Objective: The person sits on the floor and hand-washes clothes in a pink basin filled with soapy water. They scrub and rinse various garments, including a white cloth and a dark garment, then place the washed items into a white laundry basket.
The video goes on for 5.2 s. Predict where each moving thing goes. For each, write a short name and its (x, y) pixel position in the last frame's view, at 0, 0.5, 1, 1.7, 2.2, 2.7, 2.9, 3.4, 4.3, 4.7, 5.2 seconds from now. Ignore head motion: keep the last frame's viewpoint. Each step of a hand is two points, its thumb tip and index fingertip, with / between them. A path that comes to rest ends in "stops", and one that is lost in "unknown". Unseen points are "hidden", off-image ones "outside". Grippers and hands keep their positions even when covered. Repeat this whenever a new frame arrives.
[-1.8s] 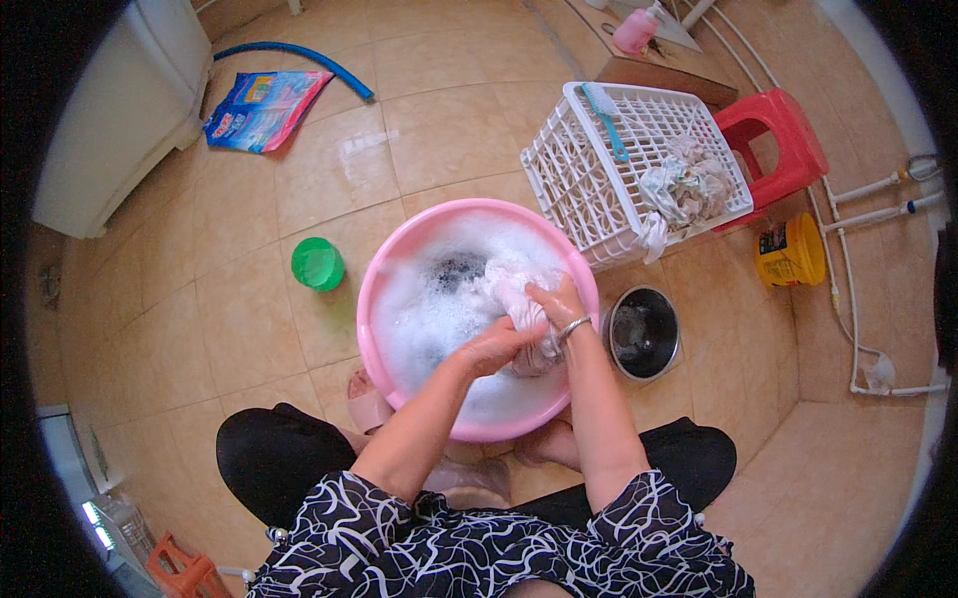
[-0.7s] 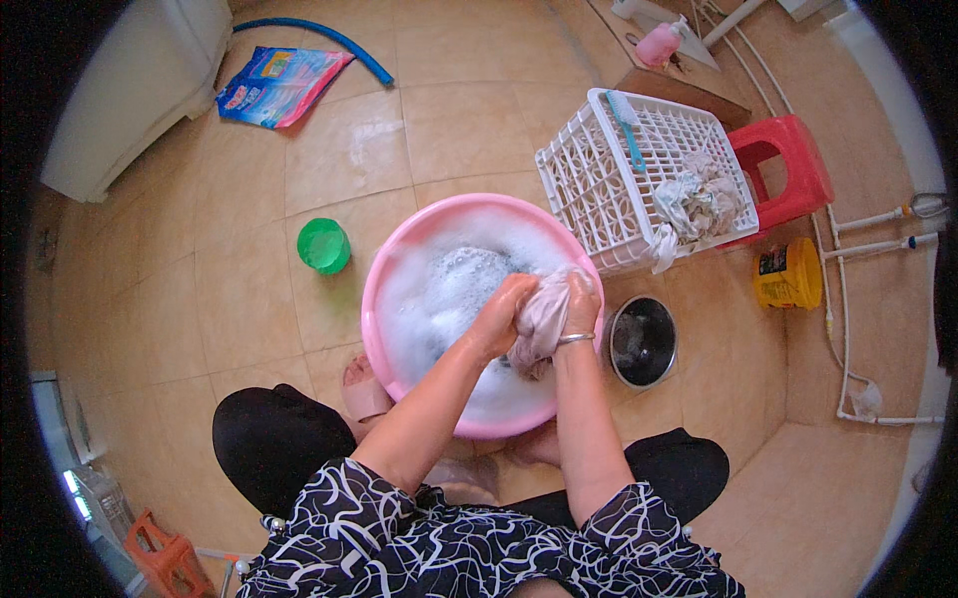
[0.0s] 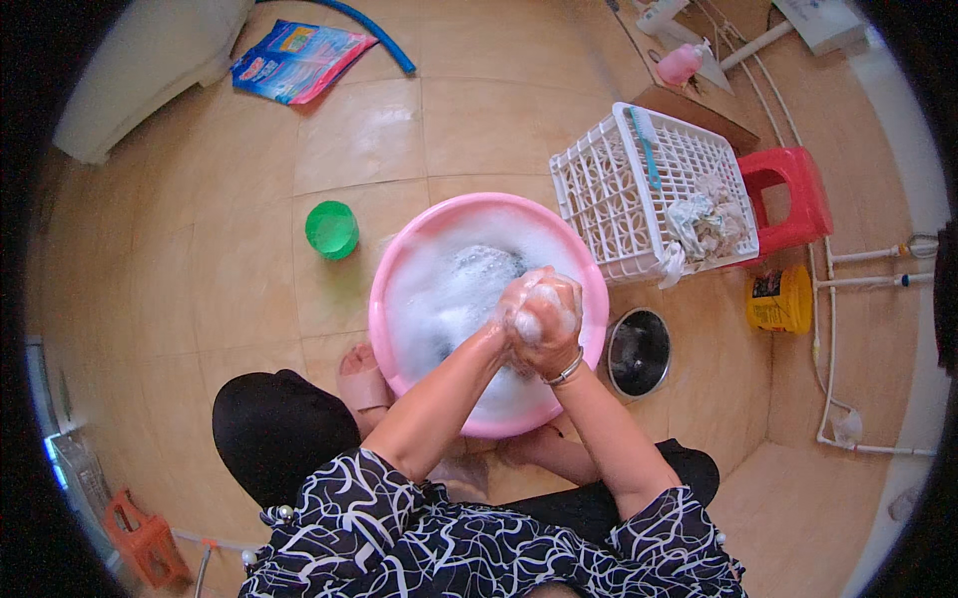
pale pink garment: (533, 318) (573, 321) (516, 291) (495, 313) (477, 293) (500, 328) (504, 308) (496, 307) (496, 297) (495, 308) (505, 305)
left hand: (532, 271)/(543, 277) (552, 341)/(553, 351) (472, 260)/(464, 255) (465, 340)/(463, 329) (476, 283)/(493, 291) (486, 321)/(482, 319) (493, 312)/(498, 320) (489, 301)/(498, 300) (497, 295)/(505, 294) (479, 298)/(467, 297) (505, 295)/(512, 293)
right hand: (508, 323)/(526, 303) (605, 240)/(624, 240) (572, 307)/(582, 298) (520, 323)/(529, 320) (463, 301)/(478, 303) (516, 329)/(522, 323) (512, 308)/(520, 300) (529, 291)/(530, 299) (512, 288)/(506, 300) (515, 328)/(523, 320) (518, 281)/(508, 296)

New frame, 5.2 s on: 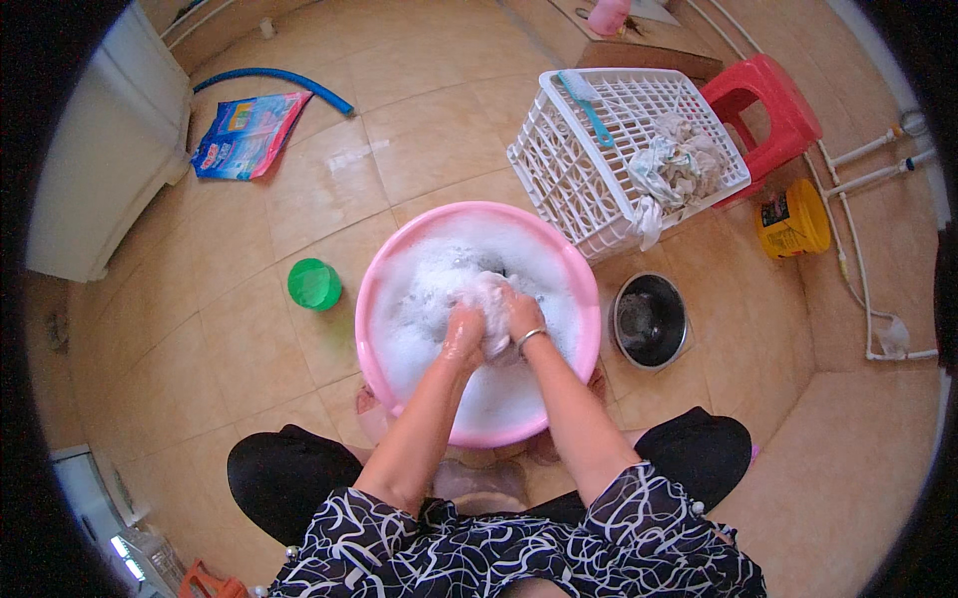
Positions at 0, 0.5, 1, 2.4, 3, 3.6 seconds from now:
pale pink garment: (491, 311) (467, 332) (504, 327) (512, 311) (515, 327) (507, 304)
left hand: (487, 301)/(495, 297) (457, 292)/(481, 298) (538, 356)/(526, 353) (520, 285)/(520, 265) (534, 322)/(514, 298) (434, 288)/(433, 276)
right hand: (497, 284)/(494, 301) (455, 338)/(469, 326) (512, 309)/(523, 310) (511, 259)/(534, 255) (499, 307)/(507, 286) (567, 291)/(574, 282)

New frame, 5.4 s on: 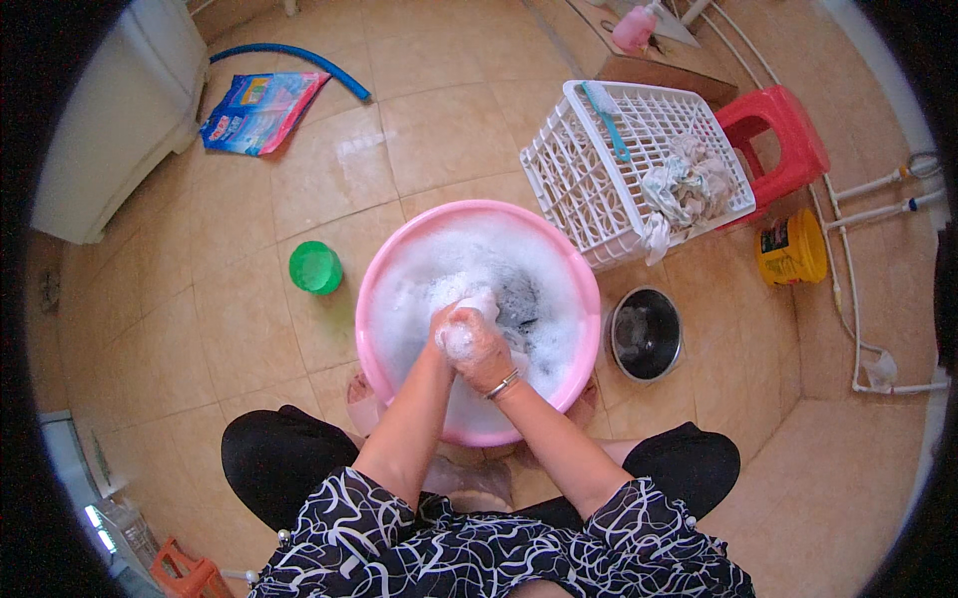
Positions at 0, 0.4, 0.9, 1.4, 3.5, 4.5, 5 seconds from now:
pale pink garment: (464, 318) (486, 325) (477, 328) (485, 316) (508, 325) (542, 300) (547, 308)
left hand: (468, 295)/(480, 291) (486, 287)/(488, 289) (466, 297)/(479, 303) (453, 266)/(484, 275) (491, 276)/(510, 282) (548, 305)/(539, 286) (565, 330)/(566, 318)
right hand: (454, 330)/(465, 316) (489, 300)/(498, 298) (471, 331)/(480, 320) (478, 289)/(500, 276) (503, 286)/(516, 281) (543, 252)/(542, 253) (548, 236)/(548, 259)

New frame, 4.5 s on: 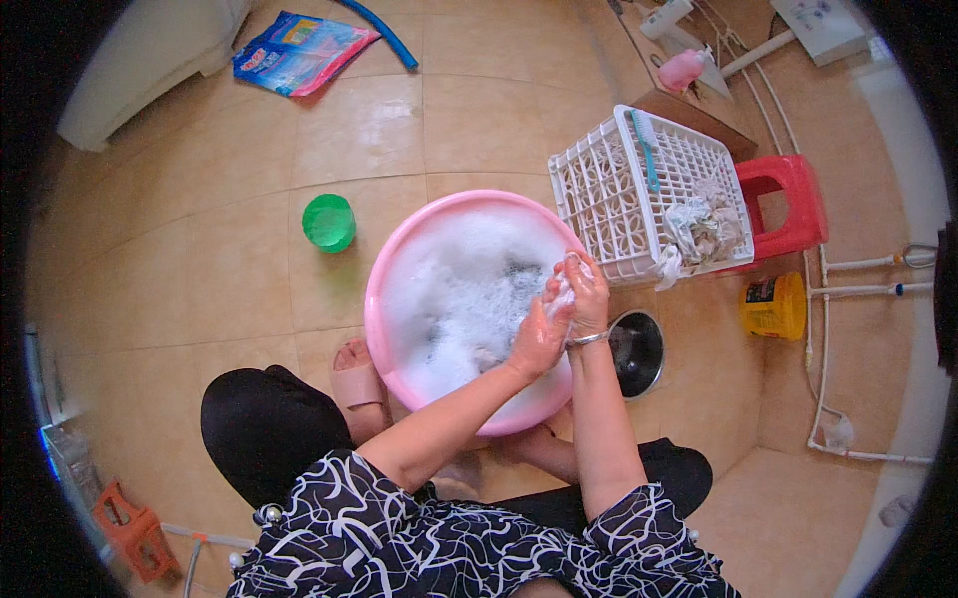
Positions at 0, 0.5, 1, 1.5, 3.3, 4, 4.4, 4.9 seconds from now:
pale pink garment: (558, 302) (565, 311) (580, 286) (481, 329) (505, 300) (495, 300) (482, 291) (496, 290)
left hand: (566, 308)/(555, 288) (574, 334)/(573, 324) (489, 290)/(491, 288) (437, 290)/(432, 284) (496, 280)/(506, 304) (475, 280)/(481, 284) (483, 264)/(493, 286) (481, 258)/(500, 263)
right hand: (569, 257)/(566, 258) (586, 243)/(580, 265) (747, 218)/(717, 228) (525, 325)/(538, 317) (500, 288)/(508, 283) (516, 301)/(522, 305) (478, 293)/(483, 290) (502, 295)/(503, 293)

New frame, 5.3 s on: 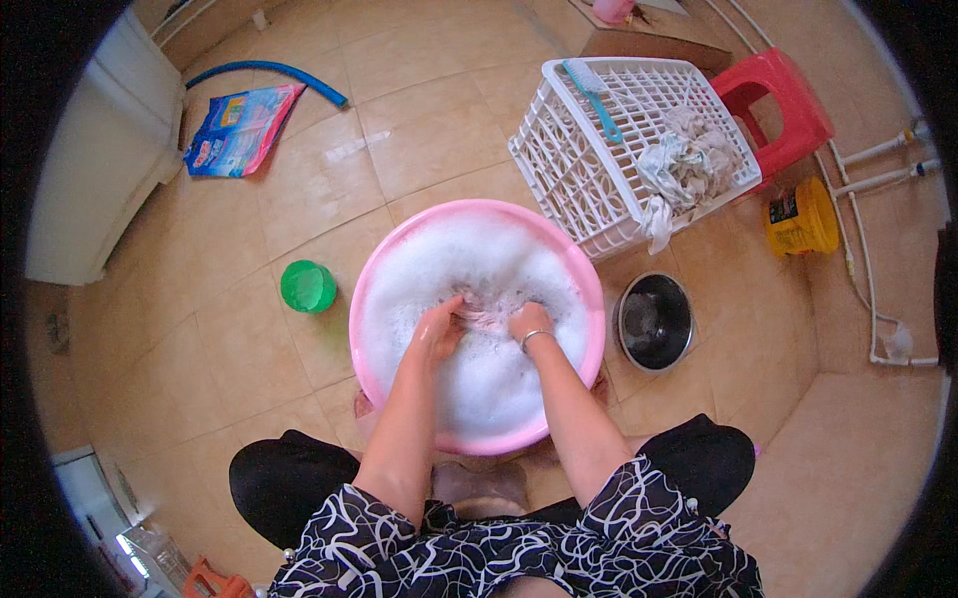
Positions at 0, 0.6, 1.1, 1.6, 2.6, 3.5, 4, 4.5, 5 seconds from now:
pale pink garment: (484, 318) (474, 310) (498, 321) (477, 322) (468, 315) (493, 294) (489, 325) (527, 295) (493, 308)
left hand: (455, 294)/(471, 297) (475, 289)/(487, 288) (474, 302)/(473, 317) (463, 284)/(477, 298) (459, 282)/(479, 286) (466, 270)/(500, 262) (490, 284)/(503, 289) (512, 309)/(528, 287) (436, 291)/(443, 276)
right hand: (501, 316)/(515, 317) (486, 287)/(496, 292) (520, 318)/(526, 319) (430, 332)/(438, 323) (458, 326)/(471, 312) (518, 275)/(538, 253) (472, 354)/(470, 346) (557, 243)/(536, 248) (560, 274)/(557, 273)

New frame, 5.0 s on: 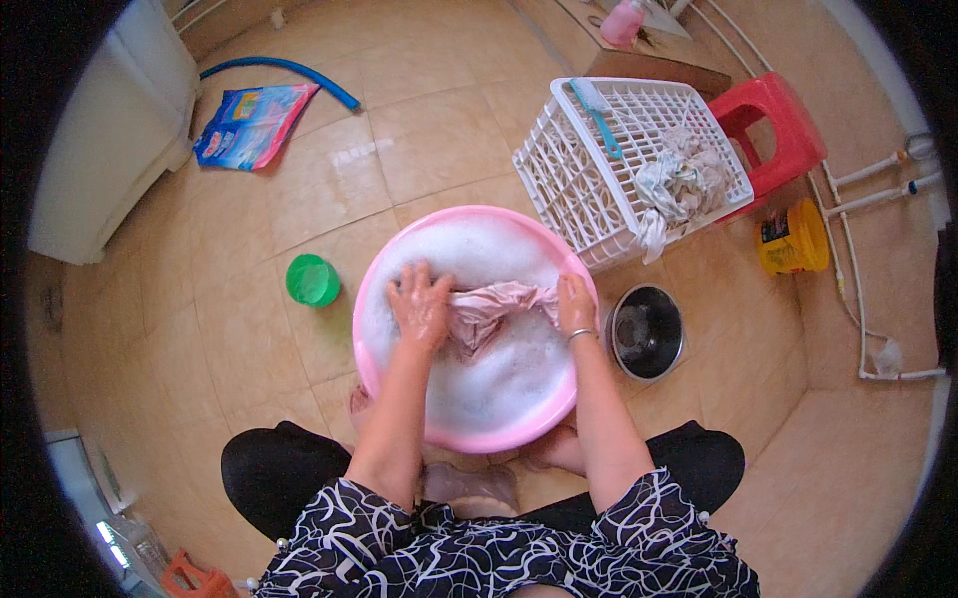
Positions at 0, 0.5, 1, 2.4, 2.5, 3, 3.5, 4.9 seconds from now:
pale pink garment: (493, 311) (482, 330) (485, 314) (473, 351) (462, 353) (533, 338) (481, 357) (464, 311)
left hand: (440, 291)/(447, 277) (468, 305)/(458, 299) (486, 295)/(497, 301) (466, 310)/(496, 324) (472, 311)/(498, 320) (548, 354)/(550, 339) (477, 317)/(494, 315) (457, 298)/(473, 294)
right hand: (558, 281)/(555, 281) (529, 309)/(530, 302) (509, 283)/(510, 303) (448, 343)/(460, 332) (466, 331)/(474, 328) (574, 295)/(546, 294) (463, 348)/(476, 342) (467, 311)/(487, 297)

